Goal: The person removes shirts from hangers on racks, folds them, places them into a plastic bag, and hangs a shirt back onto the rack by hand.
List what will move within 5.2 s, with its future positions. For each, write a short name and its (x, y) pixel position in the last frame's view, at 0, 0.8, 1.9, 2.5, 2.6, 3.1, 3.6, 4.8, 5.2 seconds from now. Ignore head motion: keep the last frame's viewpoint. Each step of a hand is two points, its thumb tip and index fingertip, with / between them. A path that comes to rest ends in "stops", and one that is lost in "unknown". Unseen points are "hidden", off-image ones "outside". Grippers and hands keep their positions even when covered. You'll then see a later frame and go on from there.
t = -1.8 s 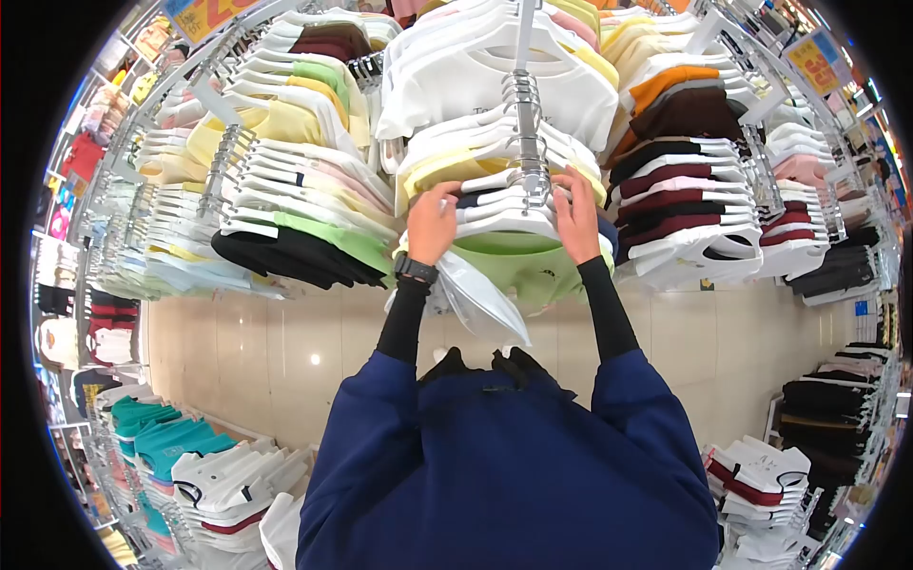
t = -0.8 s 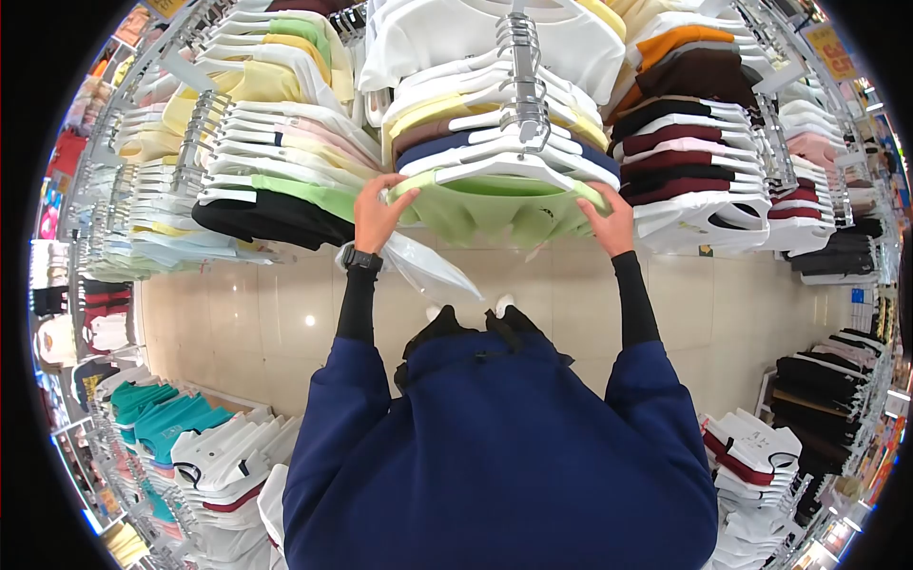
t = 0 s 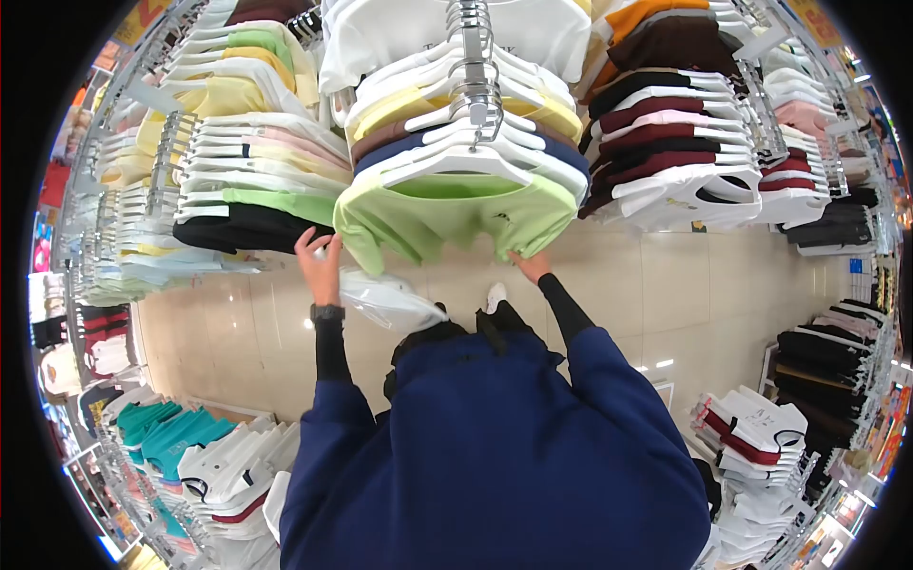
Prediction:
light green T-shirt: (459, 217) (479, 222) (482, 232) (496, 208) (503, 209) (529, 235) (440, 219) (590, 291) (477, 307)
translucent plastic bag: (388, 301) (448, 323) (413, 307) (443, 311) (451, 305) (492, 300) (501, 306) (485, 297) (400, 356)
white plastic hanger: (464, 161) (464, 161) (464, 161) (464, 161) (467, 163) (473, 175) (482, 170) (468, 149) (468, 149)
left hand: (339, 236)/(326, 230) (460, 222)/(459, 224) (435, 214)/(428, 215) (492, 197)/(491, 187) (503, 196)/(502, 192) (528, 187)/(525, 188) (534, 176)/(530, 176) (486, 233)/(486, 215) (404, 302)/(400, 269)
right hand: (506, 254)/(514, 243) (513, 227)/(521, 207) (550, 255)/(553, 242) (564, 215)/(574, 192) (565, 224)/(573, 204) (586, 254)/(589, 248) (514, 237)/(522, 237) (594, 274)/(593, 268) (508, 327)/(476, 316)

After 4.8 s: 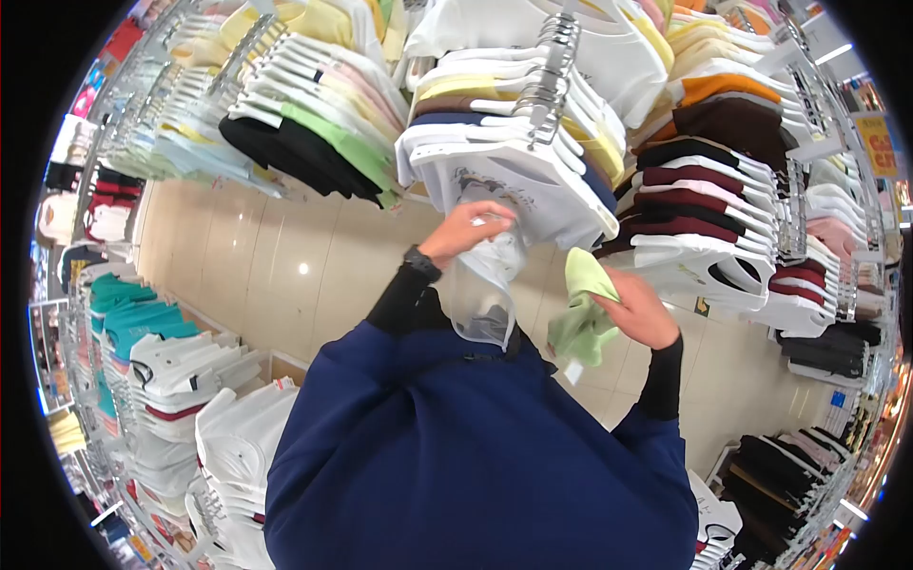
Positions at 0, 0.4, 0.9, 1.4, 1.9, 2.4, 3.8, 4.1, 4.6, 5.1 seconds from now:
light green T-shirt: (582, 311) (473, 286) (247, 263) (199, 262) (147, 240) (121, 251) (89, 228) (89, 227) (84, 231) (80, 227)
translucent plastic bag: (485, 285) (385, 313) (249, 345) (231, 350) (162, 317) (113, 297) (87, 259) (92, 240) (86, 245) (77, 243)
left hand: (507, 227)/(513, 212) (409, 264)/(417, 233) (255, 299)/(257, 255) (222, 298)/(235, 273) (148, 292)/(147, 295) (100, 280)/(98, 281) (77, 239)/(81, 238) (84, 227)/(86, 226) (83, 226)/(84, 224) (77, 225)/(78, 221)
right hand: (592, 295)/(592, 289) (501, 300)/(475, 283) (216, 224)/(222, 219) (157, 229)/(164, 236) (139, 193)/(142, 198) (139, 207)/(136, 212) (85, 204)/(88, 201) (84, 223)/(86, 221) stops

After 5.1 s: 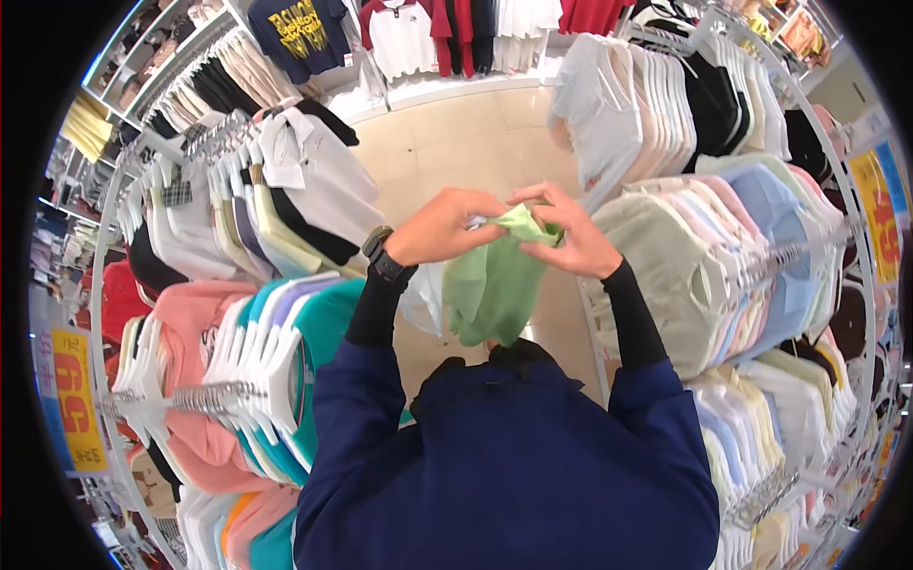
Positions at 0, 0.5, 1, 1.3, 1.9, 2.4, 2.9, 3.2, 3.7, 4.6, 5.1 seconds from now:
light green T-shirt: (496, 274) (505, 105) (488, 29) (505, 8) outside outside outside outside outside (703, 16) (751, 51)
translucent plastic bag: (424, 299) (448, 146) (431, 64) (446, 43) outside outside outside outside outside outside (707, 25)
left hand: (497, 232)/(509, 220) (483, 104)/(484, 95) (462, 34)/(465, 34) (469, 28)/(473, 25) outside outside outside outside outside/(650, 2) (709, 10)/(711, 17) (728, 42)/(726, 46)
right hand: (527, 254)/(521, 220) (522, 97)/(519, 82) (506, 8)/(509, 5) outside outside outside outside outside outside (700, 15)/(708, 27) (748, 47)/(752, 55)

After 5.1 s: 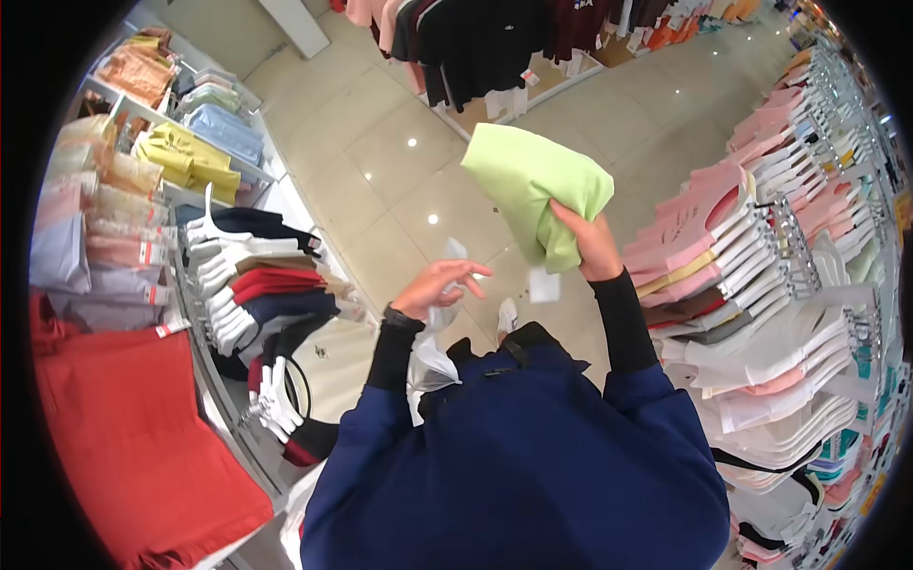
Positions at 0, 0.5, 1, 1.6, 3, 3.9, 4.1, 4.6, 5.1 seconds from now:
light green T-shirt: (539, 185) (494, 170) (533, 101) (606, 74) (657, 19) (726, 50) (741, 77) (726, 47) (708, 18)
translucent plastic bag: (432, 349) (469, 232) (470, 133) hidden (688, 12) (698, 20) (708, 16) (738, 28) (724, 6)
left hand: (466, 264)/(486, 269) (493, 162)/(507, 161) (532, 108)/(544, 97) (605, 58)/(623, 65) (680, 9)/(693, 9) (709, 13)/(702, 14) (717, 7)/(710, 9) (736, 22)/(737, 27) (743, 14)/(745, 18)
right hand: (553, 203)/(549, 184) (508, 195)/(510, 171) (554, 110)/(587, 110) (622, 86)/(624, 85) (669, 23)/(669, 20) (738, 54)/(738, 53) (757, 87)/(758, 88) (729, 47)/(730, 45) (719, 35)/(715, 35)

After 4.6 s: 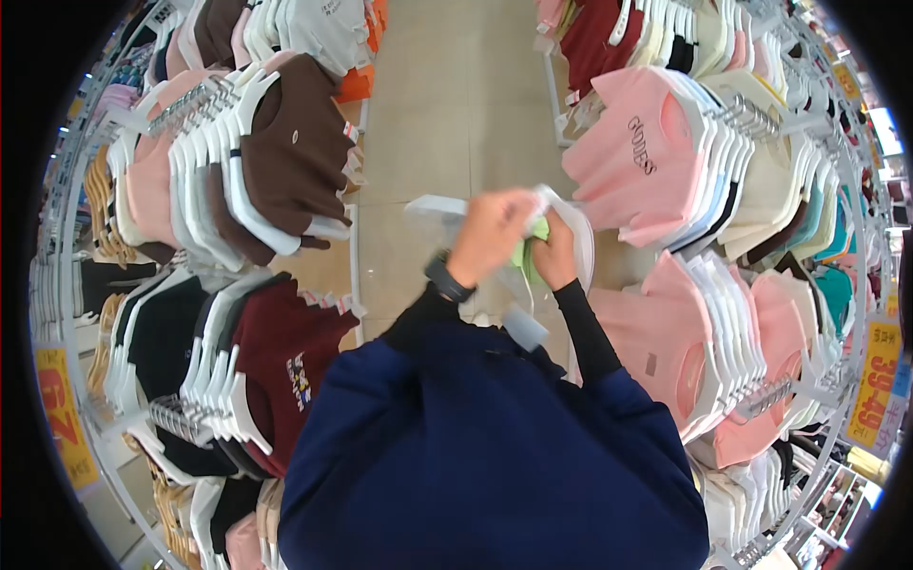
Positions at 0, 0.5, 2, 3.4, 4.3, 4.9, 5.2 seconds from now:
light green T-shirt: (529, 245) (419, 118) hidden hidden hidden hidden hidden
translucent plastic bag: (549, 235) (445, 115) (495, 15) outside outside outside outside
left hand: (530, 203)/(535, 206) (523, 118)/(530, 118) outside outside outside outside outside
right hand: (535, 234)/(529, 215) (481, 175)/(471, 171) outside outside outside outside outside

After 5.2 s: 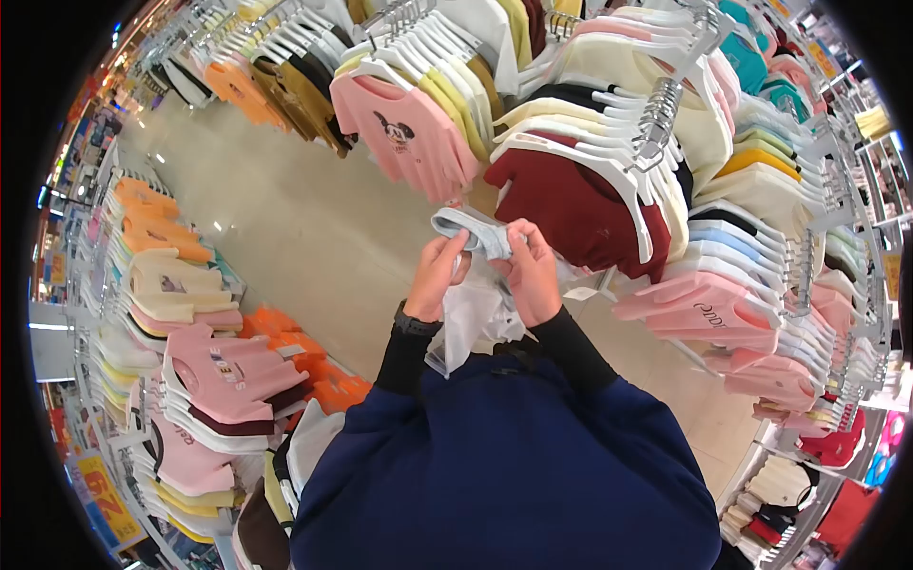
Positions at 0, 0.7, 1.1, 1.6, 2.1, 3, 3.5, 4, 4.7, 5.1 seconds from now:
translucent plastic bag: (459, 325) (482, 314) (484, 312) (484, 314) (484, 298) (414, 270) (437, 288) (492, 306) (456, 305) (441, 299)
light gray T-shirt: (478, 249) (526, 255) (560, 273) (555, 279) (548, 262) (489, 246) (501, 224) (522, 241) (488, 256) (470, 270)
white plastic hanger: (606, 167) (606, 167) (606, 167) (606, 167) (607, 172) (600, 281) (553, 280) (551, 266) (519, 278) (497, 276)
left hand: (461, 234)/(473, 248) (498, 240)/(499, 252) (511, 292)/(512, 283) (495, 250)/(495, 238) (510, 217)/(503, 220) (488, 190)/(480, 183) (506, 232)/(512, 211) (520, 251)/(517, 218) (496, 268)/(505, 246) (474, 269)/(480, 245)
right hand: (514, 231)/(508, 228) (557, 257)/(548, 263) (611, 253)/(606, 255) (623, 284)/(620, 285) (633, 218)/(652, 204) (606, 302)/(611, 289) (553, 297)/(560, 278) (553, 280)/(565, 266) (557, 275)/(543, 270) (525, 281)/(525, 264)

